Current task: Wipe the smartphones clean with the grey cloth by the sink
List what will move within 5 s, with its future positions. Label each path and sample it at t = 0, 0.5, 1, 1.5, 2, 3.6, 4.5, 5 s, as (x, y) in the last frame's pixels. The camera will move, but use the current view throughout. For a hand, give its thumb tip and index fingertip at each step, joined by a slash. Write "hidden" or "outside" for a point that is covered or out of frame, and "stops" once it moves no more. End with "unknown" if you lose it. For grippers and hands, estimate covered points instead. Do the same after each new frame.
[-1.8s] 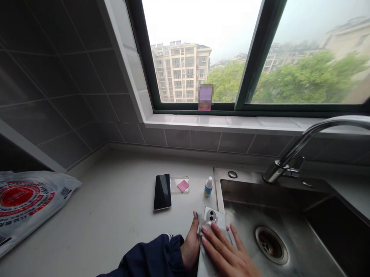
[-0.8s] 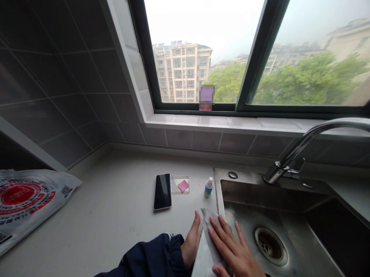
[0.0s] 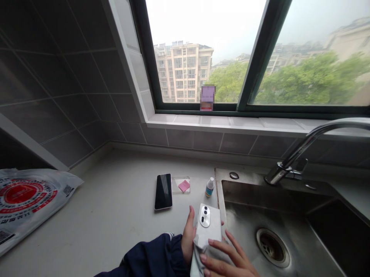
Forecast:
white smartphone: (208, 233) (208, 243) (209, 251) (210, 255) (206, 254) (209, 236) (209, 249) (209, 255)
grey cloth: (210, 259) (211, 238) (216, 224) (222, 233) (218, 238) (210, 256) (212, 235) (216, 228)
left hand: (191, 206)/(226, 223) (196, 206)/(226, 219) (200, 209)/(229, 218) (207, 216)/(233, 226) (202, 212)/(226, 227) (193, 207)/(225, 224) (202, 217)/(223, 223) (206, 220)/(228, 222)
right hand: outside/(203, 274) (214, 273)/(209, 235) (220, 254)/(217, 223) (223, 253)/(221, 221) outside/(206, 240) outside outside/(207, 233) (217, 259)/(216, 225)

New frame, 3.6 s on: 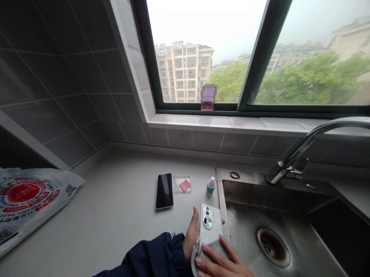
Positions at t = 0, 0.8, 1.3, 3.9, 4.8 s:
white smartphone: (210, 235) (210, 248) (211, 253) (208, 236) (210, 254)
grey cloth: (211, 254) (213, 234) (217, 226) (212, 261) (218, 226)
left hand: (195, 206)/(226, 223) (203, 215)/(224, 222) (207, 219)/(229, 221) (192, 204)/(226, 223) (204, 214)/(231, 221)
right hand: outside/(200, 276) (212, 276)/(209, 232) (218, 257)/(217, 223) outside/(202, 272) (222, 256)/(219, 225)

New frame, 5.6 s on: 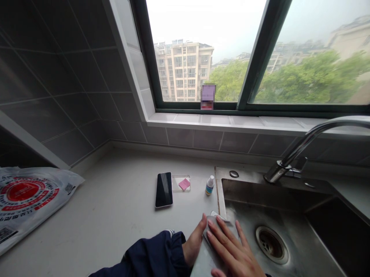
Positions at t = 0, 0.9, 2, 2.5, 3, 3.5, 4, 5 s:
white smartphone: (208, 252) (209, 254) hidden (214, 262) (213, 253) (211, 248) (209, 245) (197, 227)
grey cloth: (219, 229) (217, 234) (223, 231) (221, 234) (226, 230) (221, 223) (220, 224) (230, 231)
left hand: (205, 214)/(230, 228) (208, 221)/(226, 220) unknown
right hand: (212, 268)/(208, 233) (220, 252)/(213, 226) (233, 242)/(225, 224) (231, 247)/(222, 225) (236, 240)/(228, 219) (227, 245)/(224, 218) (229, 245)/(223, 225) (239, 234)/(236, 227)

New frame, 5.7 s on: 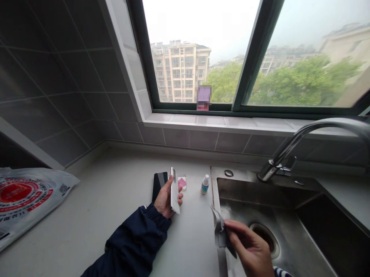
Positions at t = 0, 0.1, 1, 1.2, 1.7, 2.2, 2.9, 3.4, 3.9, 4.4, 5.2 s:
white smartphone: (175, 191) (176, 190) (180, 193) (181, 194) (181, 197) (178, 199) stops
lilac smartphone: (160, 186) (160, 186) (160, 186) (160, 186) (160, 186) (160, 185) (156, 182) (174, 202) (198, 241) (200, 244) (198, 249)
grey cloth: (223, 232) (222, 232) (214, 237) (213, 239) (212, 239) (210, 240) (211, 240) (213, 237) (228, 233) (211, 221) (207, 219)
left hand: (173, 176)/(181, 184) (178, 179)/(182, 184) (188, 196)/(186, 182) (191, 195)/(186, 181) (183, 190)/(183, 178) (168, 187)/(162, 171) (165, 178)/(157, 164) (172, 180)/(183, 176) (189, 201)/(211, 203) (195, 204)/(217, 213) (199, 208)/(218, 213)
right hand: (231, 232)/(227, 226) (230, 233)/(226, 227) (222, 238)/(217, 234) (221, 238)/(215, 235) (220, 238)/(215, 236) (219, 239)/(214, 236) (220, 238)/(215, 235) (221, 236)/(215, 231) (229, 219)/(225, 208) (220, 243)/(214, 227) (208, 253)/(208, 219)

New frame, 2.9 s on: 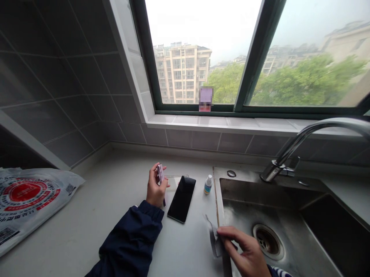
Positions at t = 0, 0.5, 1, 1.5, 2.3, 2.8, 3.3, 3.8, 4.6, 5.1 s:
lilac smartphone: (160, 182) (179, 201) (203, 239) (205, 242) (204, 247) (204, 245) (206, 248) stops
grey cloth: (215, 239) (216, 236) (232, 233) (214, 221) (211, 219) (210, 224) (213, 219) (208, 219) (211, 220) (214, 220)
left hand: (168, 178)/(160, 164) (176, 180)/(186, 176) (192, 201)/(214, 203) (198, 203)/(220, 213) (203, 208)/(221, 212) (199, 206)/(220, 216) (207, 214)/(224, 217) (212, 218)/(223, 219) (208, 215)/(223, 218) (205, 210)/(222, 217)
right hand: (224, 238)/(218, 235) (224, 236)/(219, 230) (232, 218)/(228, 208) (224, 242)/(218, 227) (212, 253)/(211, 219) (207, 270)/(205, 226) (214, 247)/(213, 218) (207, 263)/(208, 222) (207, 263)/(205, 225) (208, 261)/(211, 221)

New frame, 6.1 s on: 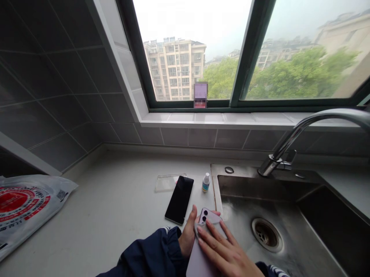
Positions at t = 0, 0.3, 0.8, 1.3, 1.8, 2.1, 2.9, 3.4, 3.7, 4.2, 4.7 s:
grey cloth: (208, 232) (209, 220) (207, 224) (209, 222) (207, 231) (209, 221) (212, 218) stops
right hand: (208, 272)/(198, 240) (208, 263)/(204, 225) (207, 271)/(202, 230) (210, 259)/(205, 228) (208, 276)/(201, 243) (209, 259)/(204, 230) (210, 256)/(205, 225) stops

